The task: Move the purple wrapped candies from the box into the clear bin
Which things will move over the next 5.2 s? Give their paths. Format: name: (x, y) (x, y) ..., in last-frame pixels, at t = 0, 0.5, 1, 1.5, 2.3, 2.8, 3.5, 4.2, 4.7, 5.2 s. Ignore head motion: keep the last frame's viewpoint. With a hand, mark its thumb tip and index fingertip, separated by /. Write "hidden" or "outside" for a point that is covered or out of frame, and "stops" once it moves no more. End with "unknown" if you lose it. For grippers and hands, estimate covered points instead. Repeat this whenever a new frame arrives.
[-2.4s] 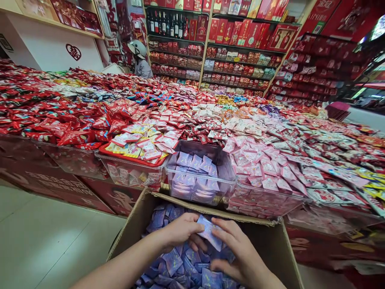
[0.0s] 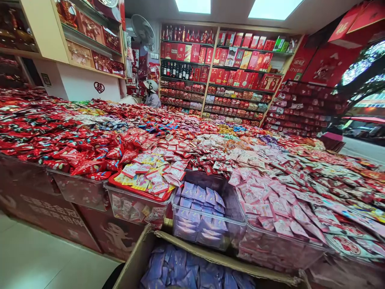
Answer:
bunch of purple wrapped candies: hidden hidden outside outside outside outside (206, 284) (200, 281) outside outside
purple wrapped candy: hidden hidden hidden hidden (236, 284) outside (225, 280) (212, 200) (210, 202) hidden

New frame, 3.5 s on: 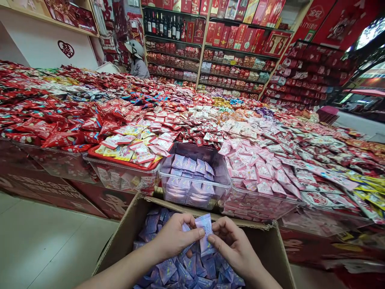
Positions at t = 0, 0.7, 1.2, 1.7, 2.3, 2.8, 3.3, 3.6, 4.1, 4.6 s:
bunch of purple wrapped candies: (188, 234) (182, 233) (188, 243) (189, 245) (190, 247) hidden hidden hidden (186, 235) (187, 238)
purple wrapped candy: (205, 230) (197, 169) (197, 171) hidden hidden hidden hidden hidden hidden hidden
left hand: (206, 230)/(198, 234) (203, 235)/(200, 237) (203, 248)/(206, 246) (203, 250)/(205, 248) (203, 253)/(206, 248) (199, 252)/(207, 247) (196, 253)/(205, 247) (202, 256)/(205, 248) (202, 239)/(204, 237) (199, 242)/(202, 240)
right hand: (210, 236)/(213, 235) (200, 167)/(201, 166) (196, 182)/(198, 184) (193, 180)/(196, 182) (194, 187)/(195, 185) (196, 187)/(192, 182) (194, 180)/(191, 180) (194, 180)/(193, 180) (207, 176)/(205, 175) (195, 197)/(192, 187)

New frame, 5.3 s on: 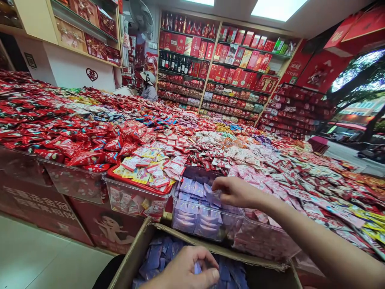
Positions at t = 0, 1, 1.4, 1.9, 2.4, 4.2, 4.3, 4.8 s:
bunch of purple wrapped candies: (198, 268) outside outside outside hidden hidden hidden hidden
purple wrapped candy: hidden (221, 268) (226, 281) (237, 227) hidden hidden hidden hidden
left hand: (218, 273)/(219, 273) (231, 279)/(228, 286) outside outside outside outside outside (219, 264)/(220, 266)
right hand: (224, 200)/(215, 196) (233, 287)/(232, 274) outside (249, 238)/(250, 237) (214, 209)/(212, 203) (204, 214)/(207, 215) (207, 214)/(208, 214) (226, 256)/(230, 243)

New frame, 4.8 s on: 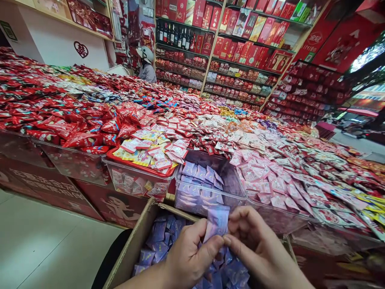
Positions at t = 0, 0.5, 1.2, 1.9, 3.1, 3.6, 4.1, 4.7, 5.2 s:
purple wrapped candy: (217, 222) (234, 250) (227, 172) (213, 236) (211, 182) hidden hidden hidden hidden
left hand: (221, 241)/(220, 242) (230, 260)/(225, 277) (227, 268)/(227, 276) (219, 250)/(218, 264) unknown
right hand: (228, 234)/(231, 222) (226, 241)/(234, 252) (230, 174)/(230, 173) (219, 249)/(215, 228) (210, 188)/(210, 185) unknown

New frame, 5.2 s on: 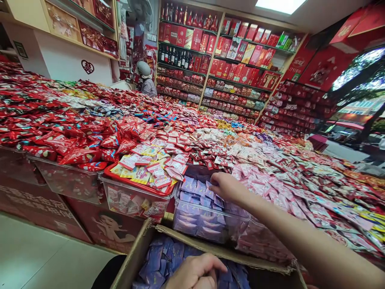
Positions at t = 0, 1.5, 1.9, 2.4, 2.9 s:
left hand: (216, 281)/(227, 275) (221, 280)/(228, 279) outside outside outside
right hand: (212, 190)/(213, 187) (231, 191)/(228, 170) (222, 203)/(216, 191) unknown

